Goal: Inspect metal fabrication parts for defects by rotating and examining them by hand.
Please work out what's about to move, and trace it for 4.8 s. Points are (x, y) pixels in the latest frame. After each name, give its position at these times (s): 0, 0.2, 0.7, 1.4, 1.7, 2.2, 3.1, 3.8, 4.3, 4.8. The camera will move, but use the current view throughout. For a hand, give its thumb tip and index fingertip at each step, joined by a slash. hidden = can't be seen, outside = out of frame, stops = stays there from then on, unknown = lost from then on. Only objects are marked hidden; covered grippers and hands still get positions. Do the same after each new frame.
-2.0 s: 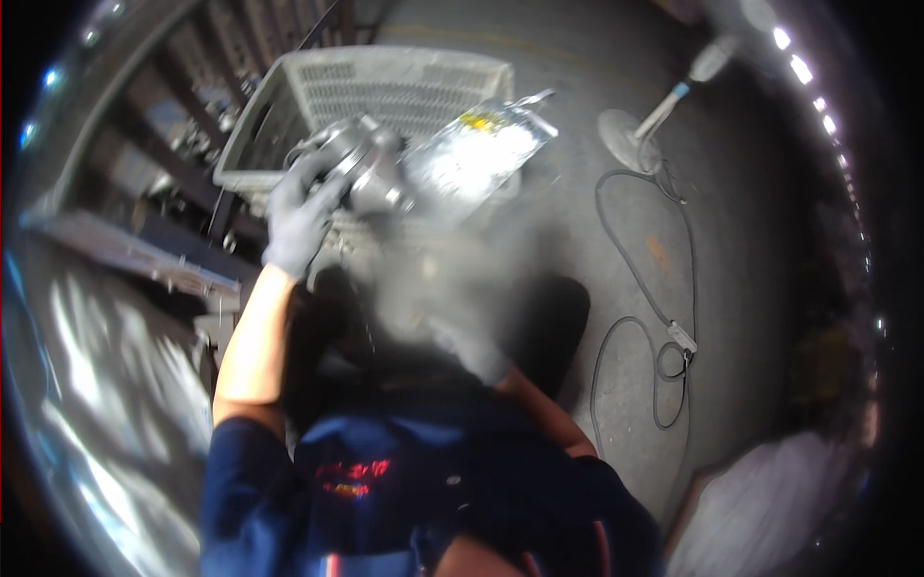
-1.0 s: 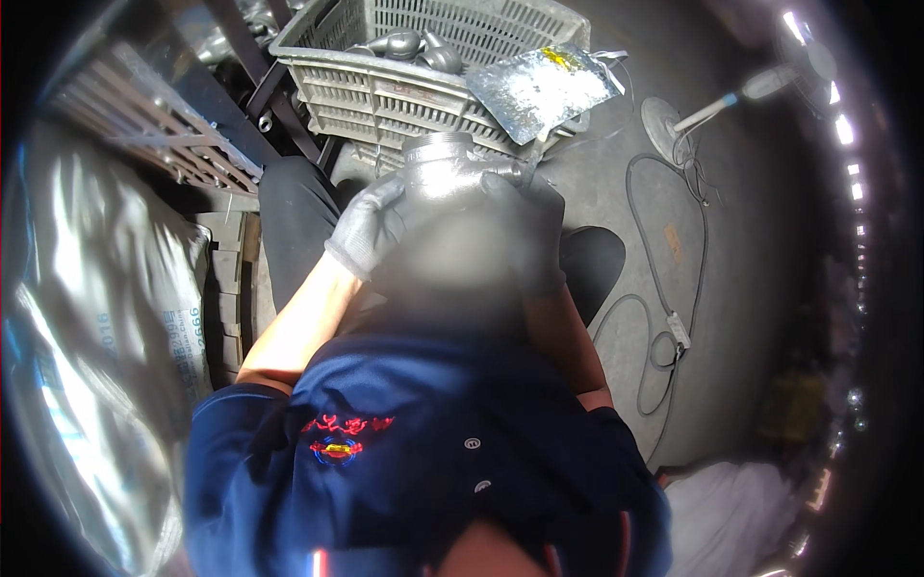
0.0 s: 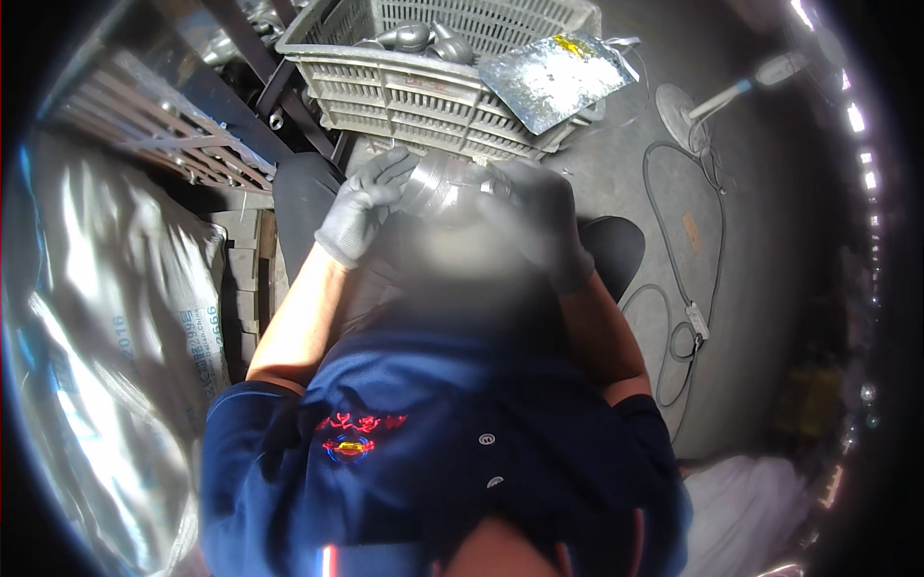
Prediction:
silver metal pipe casting: (443, 193) (440, 215) (413, 175) (413, 171) (410, 172) (407, 171) (411, 175) (412, 174) (414, 175) (418, 179)
thin metal scraper tool: (471, 185) (464, 198) (456, 193) (446, 186) (440, 195) (453, 186) (451, 195) (455, 190) (453, 194) (529, 175)
left hand: (393, 193)/(404, 151) (419, 195)/(447, 170) (407, 185)/(412, 154) (389, 185)/(384, 145) (385, 186)/(382, 146) (384, 184)/(387, 149) (387, 199)/(387, 157) (389, 191)/(389, 151) (389, 196)/(391, 153) (394, 202)/(395, 163)
right hand: (488, 199)/(482, 172) (483, 202)/(466, 178) (500, 230)/(477, 181) (489, 227)/(464, 194) (481, 232)/(458, 205) (499, 217)/(479, 188) (502, 224)/(475, 201) (505, 218)/(484, 194) (503, 221)/(480, 197) (503, 225)/(492, 199)

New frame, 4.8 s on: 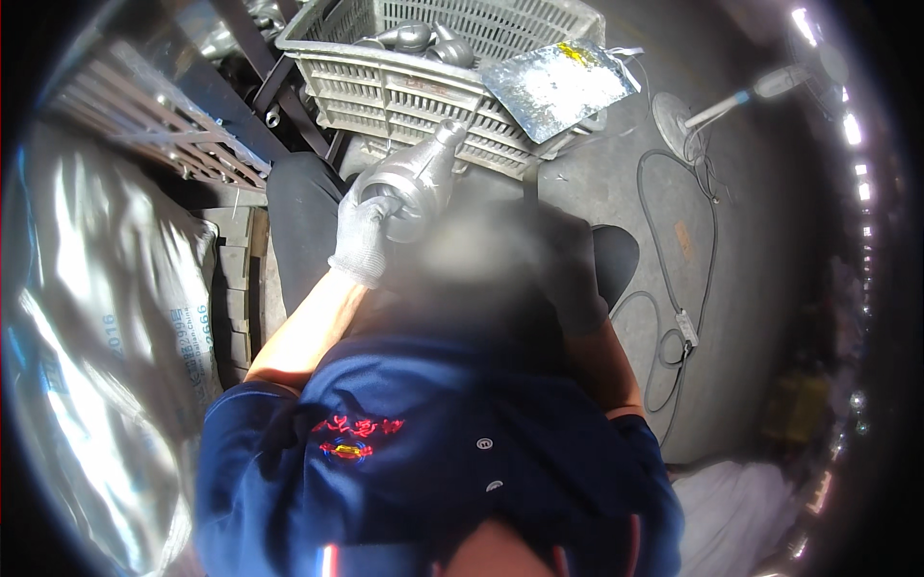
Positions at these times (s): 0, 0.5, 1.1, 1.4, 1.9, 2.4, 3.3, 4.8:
silver metal pipe casting: (416, 183) (434, 192) (439, 198) (440, 203) (460, 211) (483, 204) (460, 210) (456, 209)
thin metal scraper tool: (530, 185) (501, 161) (503, 170) (504, 176) (530, 165) (558, 163) (550, 179) hidden
left hand: (391, 206)/(393, 166) (409, 206)/(400, 161) (417, 214)/(420, 173) (416, 222)/(424, 185) (417, 204)/(422, 156) (443, 255)/(458, 236) (399, 197)/(412, 189) (414, 186)/(421, 166)
right hand: (502, 234)/(492, 207) (453, 209)/(455, 199) (458, 217)/(467, 201) (471, 217)/(473, 187) (486, 187)/(482, 178) (509, 178)/(507, 178) (513, 191)/(502, 190) (507, 200)/(484, 225)

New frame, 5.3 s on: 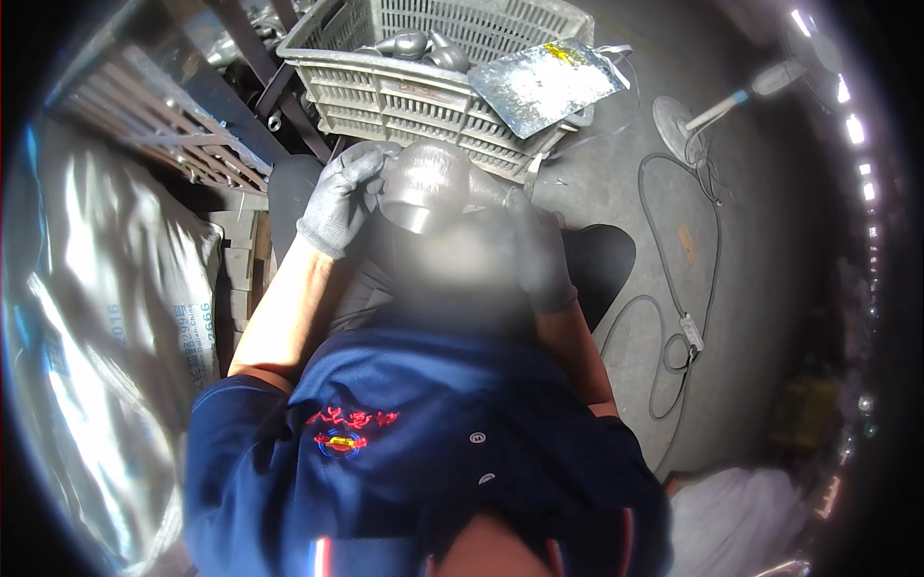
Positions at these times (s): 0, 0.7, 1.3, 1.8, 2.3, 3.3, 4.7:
silver metal pipe casting: (437, 190) (423, 205) hidden hidden hidden hidden hidden
silver metal pipe casting: hidden hidden (372, 54) (372, 54) (434, 87) (412, 26) (432, 163)
thin metal scraper tool: (530, 179) (493, 194) (458, 243) (451, 244) hidden hidden (550, 164)
left hand: (378, 150)/(395, 144) (370, 145)/(374, 135) unknown
right hand: (512, 194)/(488, 212) (489, 208)/(449, 235) (467, 266)/(452, 244) (458, 265)/(447, 248) (445, 278)/(436, 263) (480, 190)/(464, 178) (504, 190)/(494, 180)

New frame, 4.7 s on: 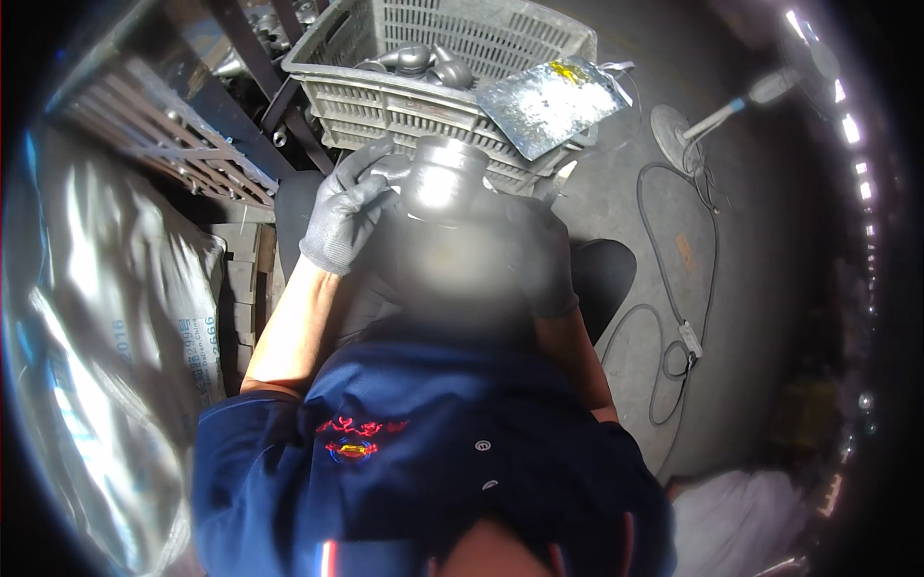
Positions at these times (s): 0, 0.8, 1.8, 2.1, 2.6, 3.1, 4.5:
silver metal pipe casting: (442, 185) (434, 214) (433, 212) (440, 210) (431, 179) (415, 182) (409, 185)
thin metal scraper tool: (556, 185) (540, 195) (543, 197) (546, 198) (541, 198) (461, 218) (456, 218)
left hand: (378, 174)/(389, 145) (377, 174)/(391, 178) (382, 177)/(388, 183) (380, 179)/(389, 177) (414, 226)/(421, 169) (408, 227)/(414, 164) (409, 226)/(416, 175)
right hand: (511, 210)/(501, 200) (499, 217)/(490, 204) (497, 222)/(491, 199) (514, 211)/(498, 205) (502, 214)/(490, 204) (491, 239)/(488, 198) (475, 247)/(465, 210)

